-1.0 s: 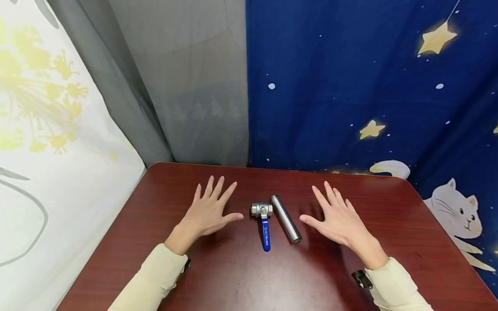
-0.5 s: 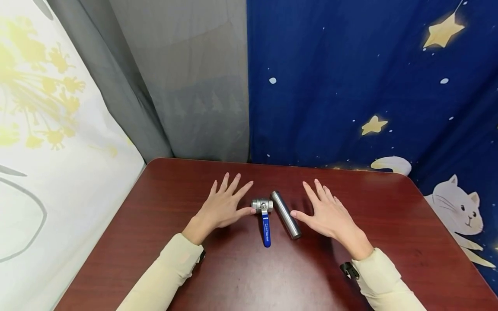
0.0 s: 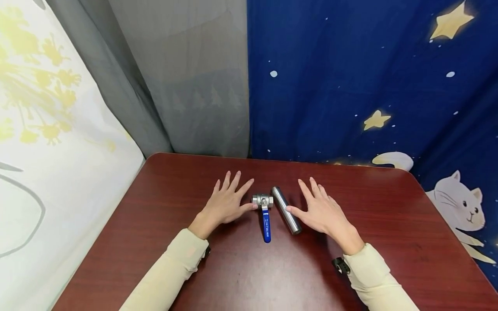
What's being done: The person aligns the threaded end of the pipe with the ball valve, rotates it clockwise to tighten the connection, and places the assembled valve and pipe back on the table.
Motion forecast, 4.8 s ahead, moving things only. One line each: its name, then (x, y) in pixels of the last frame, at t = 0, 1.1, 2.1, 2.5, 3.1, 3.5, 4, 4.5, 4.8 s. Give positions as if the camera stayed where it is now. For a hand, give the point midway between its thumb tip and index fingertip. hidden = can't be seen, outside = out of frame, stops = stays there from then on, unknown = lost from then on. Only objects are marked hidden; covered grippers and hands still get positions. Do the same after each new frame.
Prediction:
ball valve with blue handle: (265, 206) (265, 206) (265, 206) (265, 206) (265, 204) (264, 204) (261, 197) (255, 193) (256, 193)
threaded steel pipe: (286, 210) (286, 210) (286, 210) (286, 210) (285, 209) (286, 208) (288, 198) (291, 189) (295, 187)
right hand: (290, 193) (286, 197) (286, 200) (283, 212) (286, 219) (287, 218) (286, 202) (297, 188) (303, 186)

